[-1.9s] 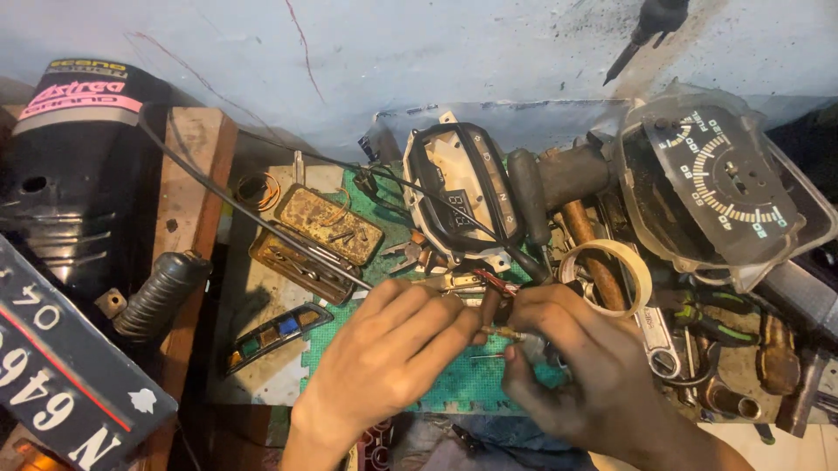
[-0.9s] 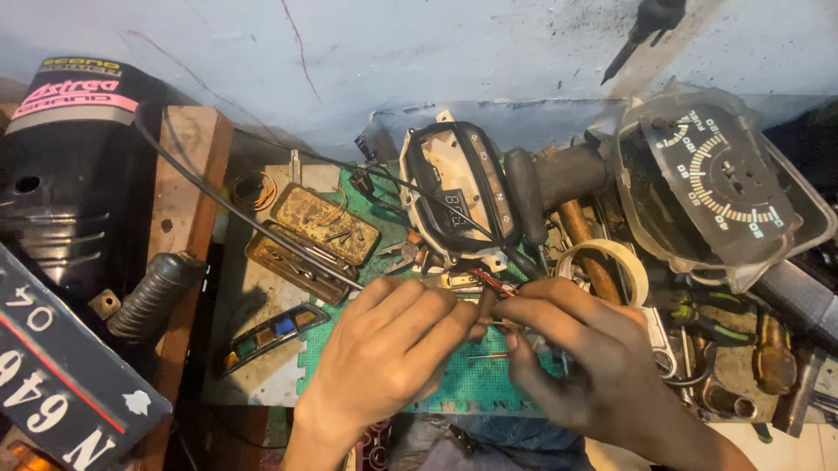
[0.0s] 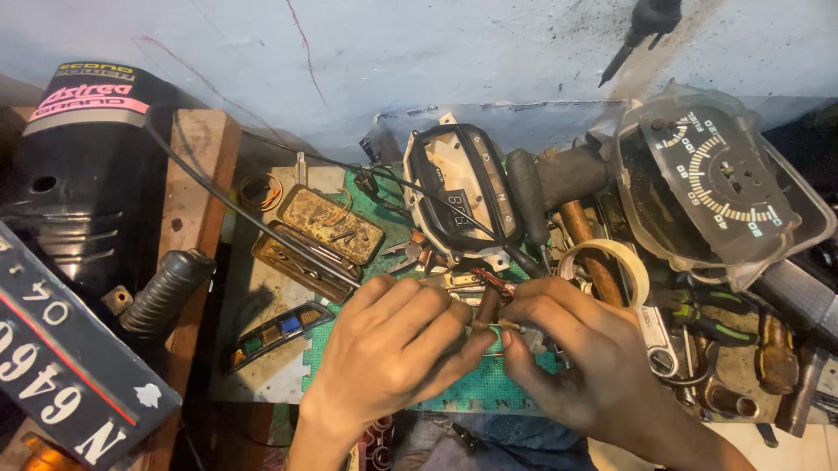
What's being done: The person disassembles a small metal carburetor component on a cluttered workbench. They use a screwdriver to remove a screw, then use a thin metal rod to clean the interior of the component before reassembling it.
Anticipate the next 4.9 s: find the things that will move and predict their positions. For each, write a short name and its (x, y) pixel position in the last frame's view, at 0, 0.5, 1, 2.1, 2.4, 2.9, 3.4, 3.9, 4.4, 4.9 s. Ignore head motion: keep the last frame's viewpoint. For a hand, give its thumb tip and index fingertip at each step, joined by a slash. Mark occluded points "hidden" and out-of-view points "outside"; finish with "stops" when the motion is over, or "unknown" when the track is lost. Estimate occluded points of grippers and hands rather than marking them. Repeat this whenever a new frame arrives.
black throttle cable with metal cap and spring: (327, 267) (329, 270) (331, 270) (329, 273) (328, 273) (330, 272) (332, 273) (333, 281) (316, 297) (344, 288)
silver throttle slide with needle: (542, 343) (554, 349) (546, 346) (541, 351) (540, 352) (540, 350) (531, 345) (535, 354) (538, 362) (541, 369)
left hand: (481, 334)/(464, 314) (478, 326)/(455, 316) (475, 333)/(452, 324) (491, 336)/(449, 327) (489, 336)/(449, 327) (489, 335)/(450, 329) (484, 334)/(459, 324) (463, 350)/(483, 306) (433, 373)/(456, 327) (443, 362)/(461, 322)
right hand: (507, 340)/(510, 315) (517, 347)/(523, 321) (515, 346)/(518, 322) (508, 349)/(511, 324) (508, 350)/(510, 326) (508, 349)/(511, 326) (507, 352)/(505, 321) (495, 359)/(500, 309) (503, 384)/(502, 351) (535, 394)/(537, 353)

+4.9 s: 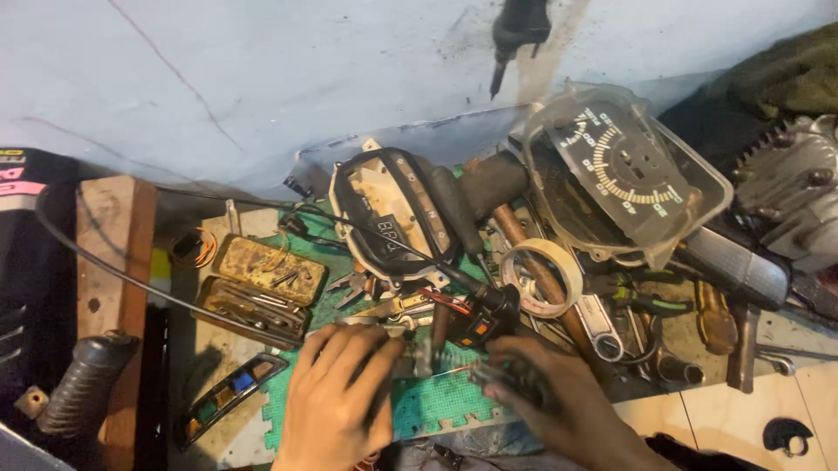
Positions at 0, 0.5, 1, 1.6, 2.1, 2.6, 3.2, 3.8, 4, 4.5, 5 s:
black throttle cable with metal cap and spring: (272, 338) (335, 376) (323, 393) (326, 376) (311, 384) (303, 376) (323, 345) (317, 328) (289, 318) (279, 317) (337, 302)
silver throttle slide with needle: (494, 373) (490, 355) (473, 336) (493, 338) (480, 335) (474, 346) (503, 362) (491, 370) (472, 364) (459, 357) (480, 371)
left hand: (389, 390)/(398, 347) (481, 374)/(457, 348) (487, 358)/(435, 324) (482, 374)/(450, 331) (456, 358)/(441, 330) (455, 365)/(434, 334) (485, 373)/(455, 327) (455, 348)/(460, 326) (437, 337)/(446, 316) (422, 328)/(427, 311) (462, 347)/(458, 337)
right hand: (492, 400)/(489, 358) (522, 359)/(521, 325) (505, 302)/(497, 299) (510, 327)/(501, 282) (503, 352)/(498, 295) (496, 369)/(492, 312) (504, 400)/(528, 350) (483, 415)/(492, 328) (479, 407)/(479, 326) (486, 394)/(485, 333) (499, 365)/(495, 342)

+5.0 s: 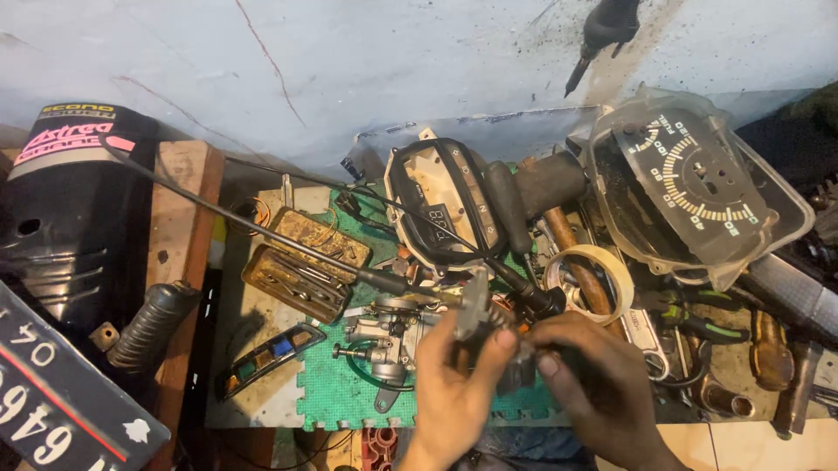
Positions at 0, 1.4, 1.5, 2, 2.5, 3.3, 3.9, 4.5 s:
black throttle cable with metal cap and spring: (384, 280) (397, 298) (396, 299) (410, 267) (417, 305) (424, 309) (430, 263) (430, 259)
silver throttle slide with needle: (519, 366) (508, 385) (505, 386) (483, 366) (468, 387) (472, 392) (470, 348) (477, 342)
left hand: (505, 339)/(501, 329) (515, 400)/(491, 348) (510, 406)/(494, 354) (493, 380)/(485, 338) (481, 395)/(489, 359) (494, 405)/(481, 366) (487, 370)/(465, 323) (478, 369)/(448, 324)
right hand: (539, 363)/(537, 339) (519, 340)/(511, 328) (518, 338)/(512, 318) (510, 340)/(514, 303) (514, 379)/(491, 358) (531, 363)/(514, 349) (530, 344)/(511, 309) (526, 342)/(514, 311)

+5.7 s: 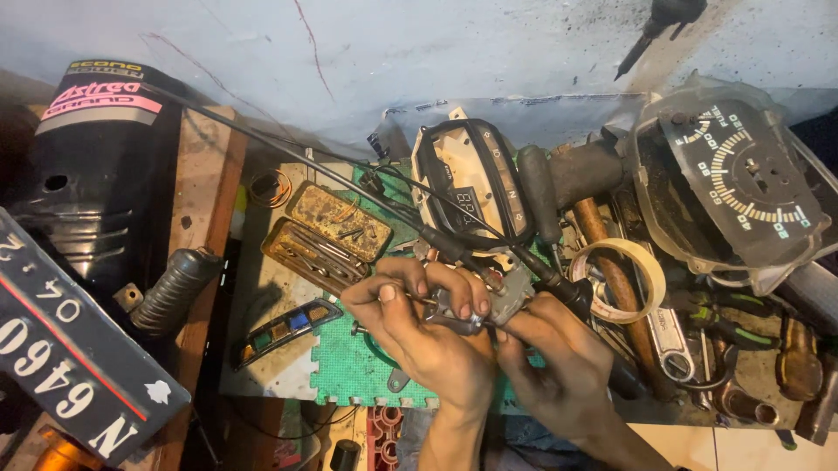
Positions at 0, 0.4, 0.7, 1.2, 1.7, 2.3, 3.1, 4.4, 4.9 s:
black throttle cable with metal cap and spring: (445, 245) (450, 236) (446, 229) (442, 231) (444, 228) (442, 231) (491, 218) (462, 240) (454, 220)
silver throttle slide with needle: (458, 318) (463, 316) (460, 310) (452, 319) (455, 306) (459, 313) (511, 307) (479, 319) (478, 318)
left hand: (387, 290)/(393, 287) (388, 285)/(400, 283) (388, 290)/(403, 269) (376, 297)/(406, 276) (401, 259)/(413, 257) (410, 268)/(414, 272) (448, 316)/(443, 308) (447, 322)/(449, 280) (435, 309)/(445, 282)
right hand: (506, 328)/(503, 310) (508, 327)/(507, 309) (506, 321)/(507, 300) (502, 324)/(503, 302) (489, 325)/(493, 309) (495, 323)/(489, 312) (559, 317)/(559, 294) (526, 343)/(528, 323) (511, 329)/(512, 313)

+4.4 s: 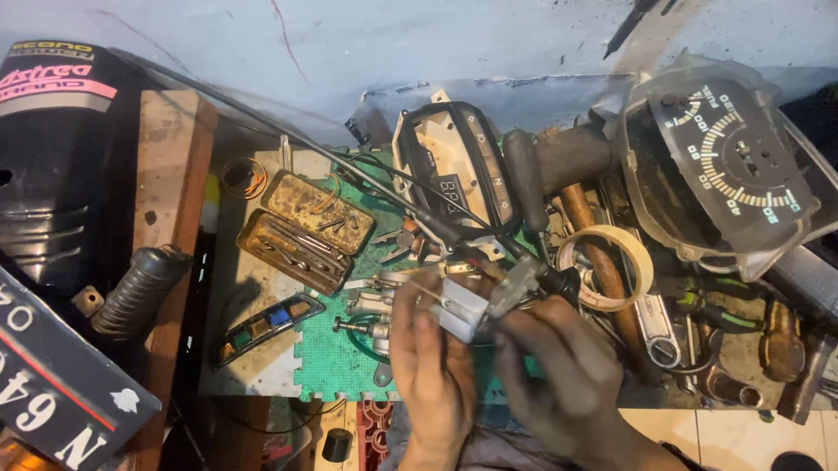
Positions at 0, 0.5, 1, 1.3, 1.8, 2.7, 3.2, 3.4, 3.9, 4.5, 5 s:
black throttle cable with metal cap and spring: (440, 229) (431, 208) (421, 226) (418, 222) (425, 228) (416, 221) (418, 215) (433, 212) (431, 218) (419, 219) (436, 226)
silver throttle slide with needle: (460, 310) (459, 309) (432, 317) (437, 317) (441, 312) (435, 308) (467, 317) (465, 316) (439, 310) (481, 318) (482, 321)
thin metal rod: (484, 345) (484, 345) hidden hidden hidden hidden hidden hidden hidden hidden (483, 320)
left hand: (426, 315)/(429, 270) (413, 302)/(423, 273) (366, 277)/(397, 265) (364, 280)/(398, 274) (367, 285)/(410, 274) (363, 276)/(407, 274) (490, 305)/(458, 272) (507, 299)/(477, 270) (395, 283)/(437, 286) (519, 305)/(484, 290) (493, 313)/(483, 294)
right hand: (508, 334)/(509, 313) (493, 320)/(493, 303) (463, 324)/(460, 309) (462, 326)/(460, 312) (466, 318)/(466, 298) (458, 318)/(458, 300) (494, 313)/(487, 289) (498, 314)/(488, 289) (461, 328)/(464, 316) (556, 326)/(562, 288) (498, 315)/(505, 298)

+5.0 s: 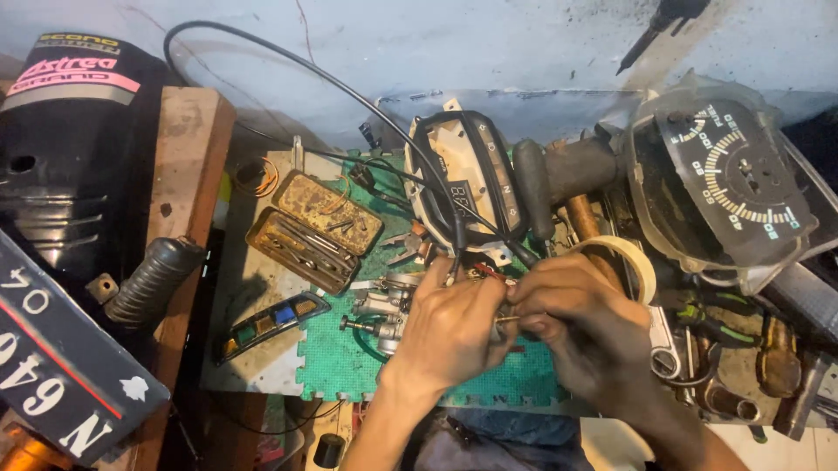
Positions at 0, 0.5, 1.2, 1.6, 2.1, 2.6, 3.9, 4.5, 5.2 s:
black throttle cable with metal cap and spring: (457, 229) (484, 243) (482, 205) (468, 192) (465, 210) (453, 215) (452, 218) (461, 214) (473, 218)
silver throttle slide with needle: (498, 324) (484, 318) (464, 309) (452, 306) (460, 300) (460, 291) (458, 299) (469, 298) (431, 293)
thin metal rod: (511, 318) (510, 327) (503, 349) stops
left hand: (508, 317)/(500, 298) (513, 334)/(508, 305) (496, 295)/(504, 289) (440, 261)/(461, 267) (423, 259)/(452, 279) (412, 263)/(465, 275) (389, 271)/(465, 280) (429, 258)/(468, 272) (446, 289)/(447, 277)
right hand: (519, 318)/(526, 301) (523, 310)/(527, 310) (474, 286)/(477, 270) (473, 272)/(470, 254) (474, 329)/(492, 289) (492, 323)/(490, 294) (492, 324)/(494, 303) (508, 321)/(509, 303) (522, 320)/(522, 298)

